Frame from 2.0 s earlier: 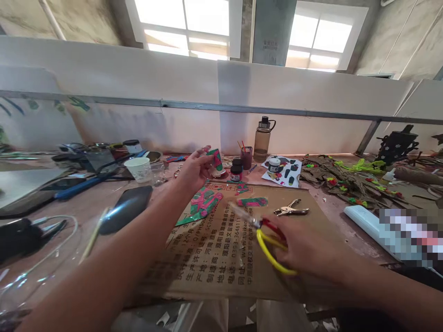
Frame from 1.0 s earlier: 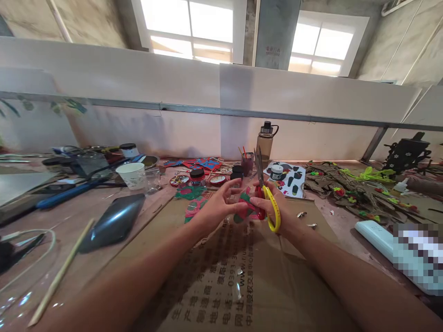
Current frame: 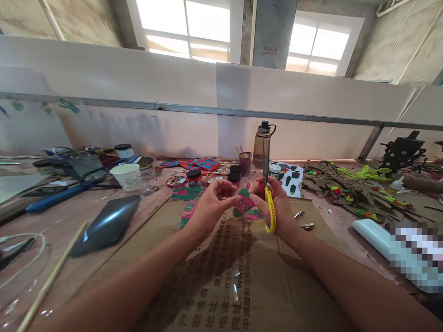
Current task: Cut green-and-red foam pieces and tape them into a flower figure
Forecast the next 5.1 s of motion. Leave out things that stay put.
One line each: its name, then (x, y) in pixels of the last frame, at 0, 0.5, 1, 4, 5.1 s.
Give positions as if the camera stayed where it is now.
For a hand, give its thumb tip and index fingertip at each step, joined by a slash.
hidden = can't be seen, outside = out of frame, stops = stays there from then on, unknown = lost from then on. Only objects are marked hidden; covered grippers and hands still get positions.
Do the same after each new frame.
yellow-and-red handled scissors: (267, 190) (272, 187) (270, 186) hidden (253, 203)
green-and-red foam piece: (244, 201) (248, 203) (244, 203) (227, 191) (228, 193)
left hand: (244, 197)/(233, 188) (245, 198)/(240, 198) (242, 195)/(236, 197) (231, 185)/(222, 178) (232, 184)/(223, 178)
right hand: (248, 196)/(258, 183) (257, 187)/(261, 181) (254, 194)/(256, 182) unknown

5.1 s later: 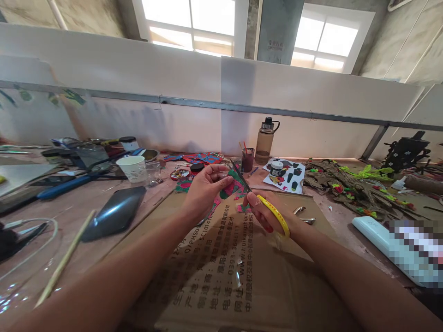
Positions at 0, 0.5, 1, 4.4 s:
green-and-red foam piece: (232, 186) (232, 186) (235, 187) (244, 194)
left hand: (236, 178)/(227, 171) (237, 178)/(227, 171) (240, 180)/(230, 173) (243, 182)/(235, 187)

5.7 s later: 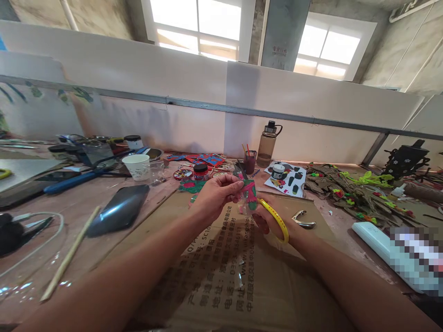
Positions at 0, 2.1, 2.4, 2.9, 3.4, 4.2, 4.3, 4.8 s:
green-and-red foam piece: (248, 193) (240, 195) (235, 198) (235, 201) (233, 202) (232, 202) (232, 202) (238, 194)
left hand: (248, 184)/(238, 187) (240, 178)/(236, 179) (239, 180)/(232, 183) (243, 184)/(230, 188) (241, 185)/(231, 188) (241, 185)/(232, 188) (241, 185)/(231, 188) (247, 191)/(241, 187)

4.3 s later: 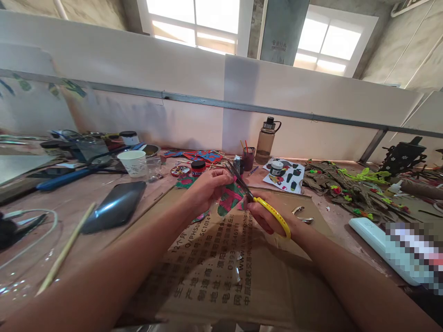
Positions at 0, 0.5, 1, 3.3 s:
green-and-red foam piece: (229, 198) (235, 190) (223, 170) (224, 177)
left hand: (238, 181)/(229, 184) (244, 187)/(238, 184) (227, 171)/(218, 169) (230, 176)/(229, 175)
right hand: (247, 207)/(249, 213) (248, 199)/(252, 207) (249, 196)/(256, 210) (242, 199)/(242, 202)

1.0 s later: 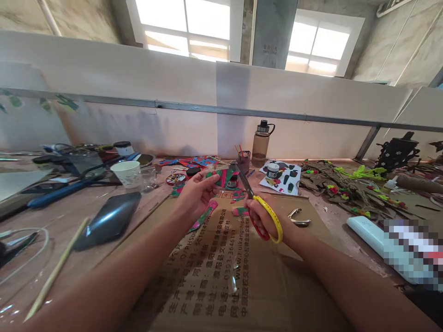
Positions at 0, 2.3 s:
left hand: (220, 178)/(212, 176) (224, 183)/(223, 182)
right hand: (244, 202)/(252, 216) (237, 206)/(237, 208)

